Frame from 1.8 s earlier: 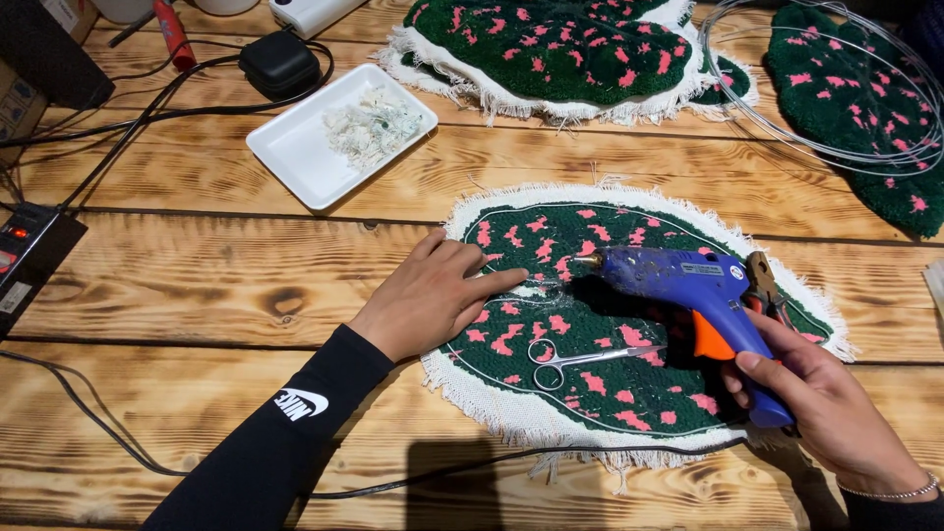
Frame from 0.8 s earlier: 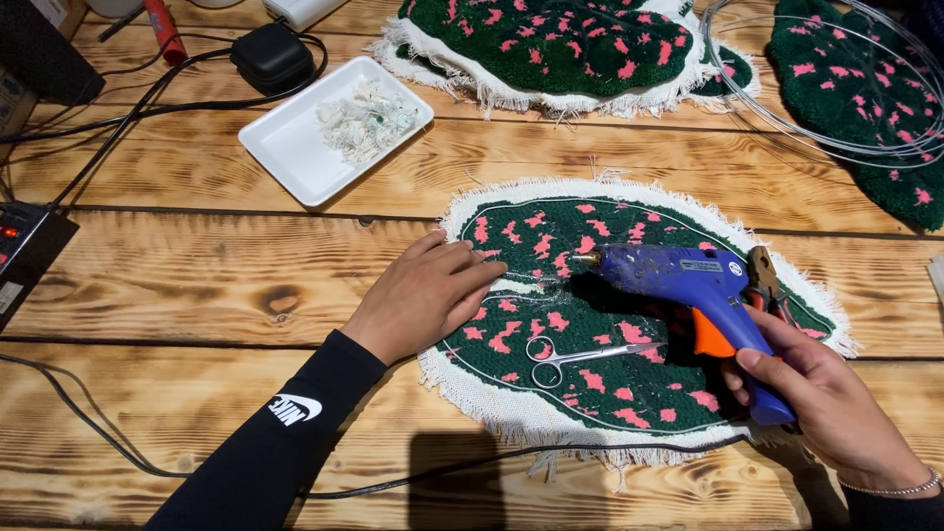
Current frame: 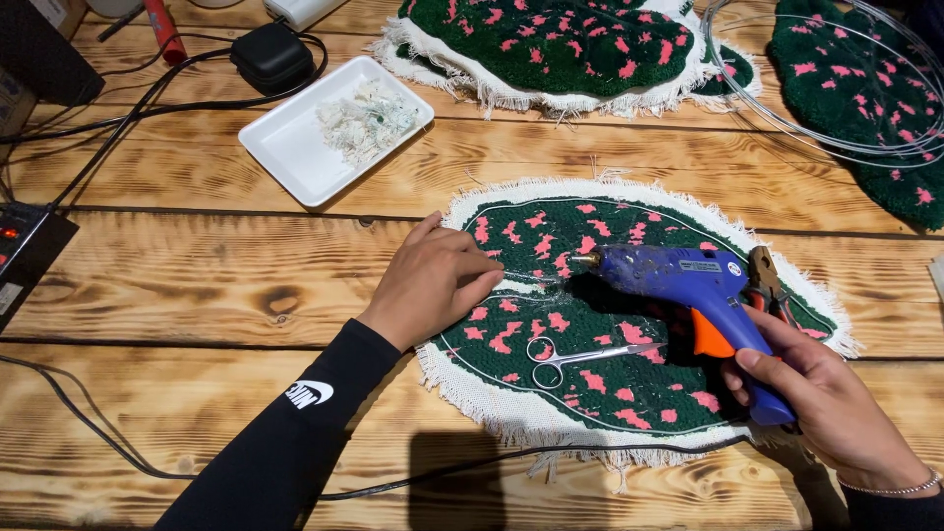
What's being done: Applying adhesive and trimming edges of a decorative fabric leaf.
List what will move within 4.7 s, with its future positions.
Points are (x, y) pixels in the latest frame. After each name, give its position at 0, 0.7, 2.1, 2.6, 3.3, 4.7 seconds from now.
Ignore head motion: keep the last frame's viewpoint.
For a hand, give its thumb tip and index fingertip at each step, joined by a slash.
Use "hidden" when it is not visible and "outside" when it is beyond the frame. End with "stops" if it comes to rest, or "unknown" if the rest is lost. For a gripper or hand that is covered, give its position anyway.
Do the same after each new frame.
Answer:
left hand: (495, 277)/(496, 273) (513, 280)/(510, 275) (507, 278)/(506, 273) (497, 285)/(507, 263) (482, 310)/(490, 296) (486, 304)/(522, 265)

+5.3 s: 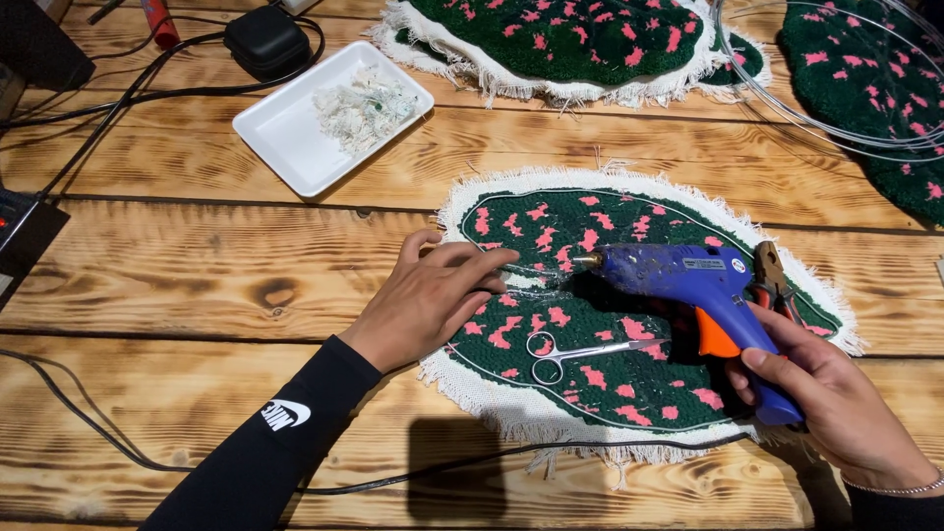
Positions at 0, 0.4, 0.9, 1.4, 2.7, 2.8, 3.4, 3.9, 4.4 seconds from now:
left hand: (490, 302)/(514, 252) (472, 310)/(508, 288) (485, 322)/(514, 317) (482, 324)/(514, 310) (511, 338)/(506, 295) (520, 351)/(516, 300) (520, 357)/(508, 297) (526, 365)/(512, 302) (529, 348)/(515, 271)

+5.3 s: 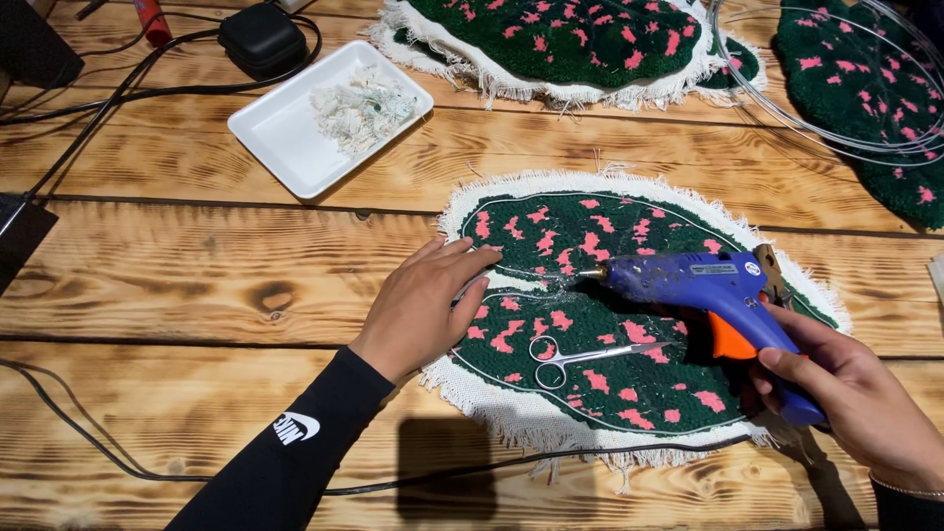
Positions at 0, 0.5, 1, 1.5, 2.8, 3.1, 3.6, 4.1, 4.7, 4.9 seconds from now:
right hand: (768, 352)/(752, 312) (761, 355)/(753, 314) (728, 350)/(761, 300) (560, 348)/(558, 290) (552, 359)/(564, 305) (550, 361)/(564, 305) (554, 356)/(568, 305) (550, 357)/(569, 313) (554, 365)/(562, 304) (552, 363)/(563, 303)

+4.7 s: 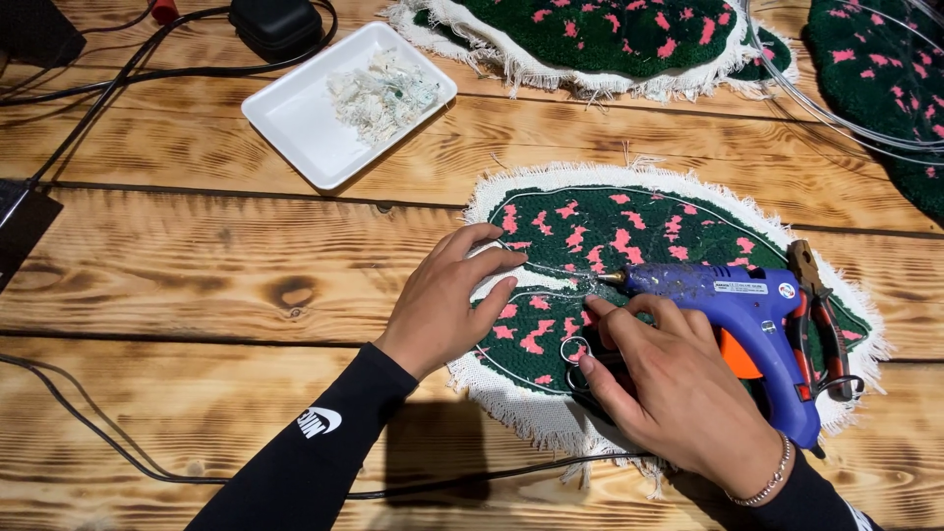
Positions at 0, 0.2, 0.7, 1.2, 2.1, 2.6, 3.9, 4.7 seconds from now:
right hand: (584, 367)/(592, 304) (582, 365)/(591, 302) (577, 358)/(583, 292) (582, 361)/(584, 300) (584, 363)/(594, 318) (581, 367)/(585, 318) (572, 364)/(573, 318) (575, 373)/(572, 320)

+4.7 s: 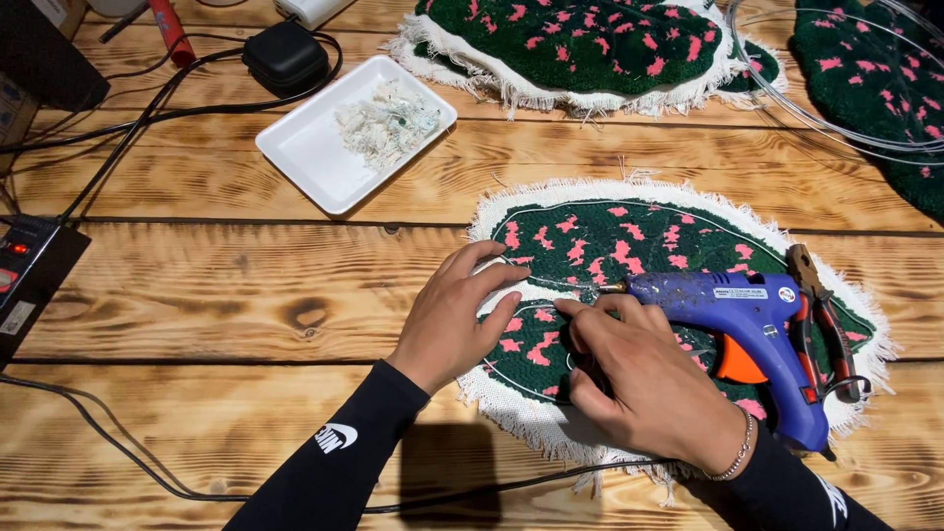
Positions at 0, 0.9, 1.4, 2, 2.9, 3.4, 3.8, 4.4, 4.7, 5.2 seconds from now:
left hand: (517, 298)/(521, 275) (529, 321)/(552, 287) (529, 323)/(542, 302) (526, 323)/(545, 300) (562, 354)/(566, 300) (564, 350)/(566, 300) (564, 348)/(566, 286) (559, 347)/(556, 298) stops
right hand: (574, 379)/(569, 328) (575, 382)/(566, 325) (567, 385)/(568, 343) (586, 383)/(573, 315) (604, 376)/(594, 311) (600, 377)/(596, 314) (610, 370)/(612, 318) (616, 371)/(615, 326) (612, 370)/(603, 314) (616, 366)/(604, 316)

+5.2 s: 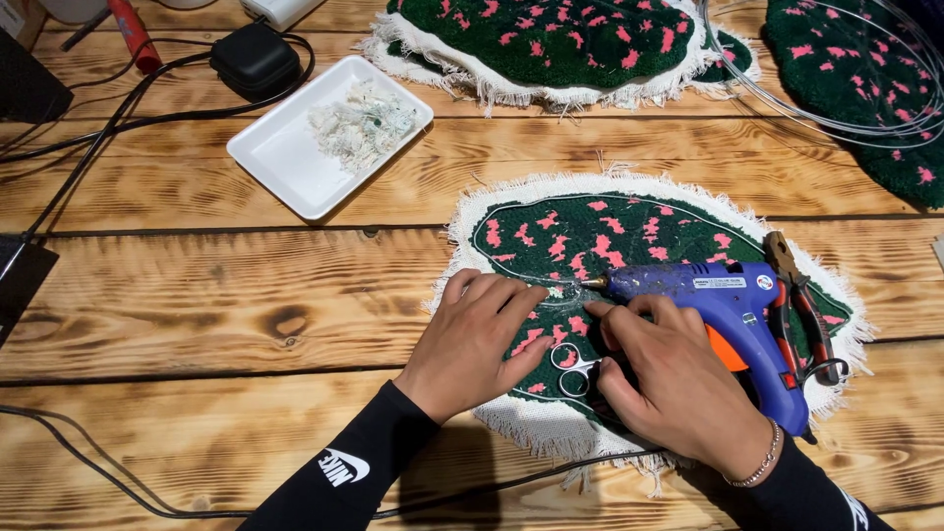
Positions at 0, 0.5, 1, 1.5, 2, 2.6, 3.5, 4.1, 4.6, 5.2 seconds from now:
left hand: (546, 346)/(541, 295) (546, 346)/(542, 293) (544, 346)/(540, 294) (546, 347)/(542, 291) (547, 342)/(534, 277) (553, 345)/(531, 272) (552, 342)/(531, 267) (550, 343)/(543, 280) stops
right hand: (604, 365)/(591, 314) (613, 364)/(602, 326) (618, 362)/(608, 322) (608, 362)/(598, 319) (610, 371)/(601, 322) (729, 348)/(763, 294) (782, 333)/(797, 283) (749, 349)/(767, 288) (760, 349)/(786, 275) (756, 340)/(791, 262)

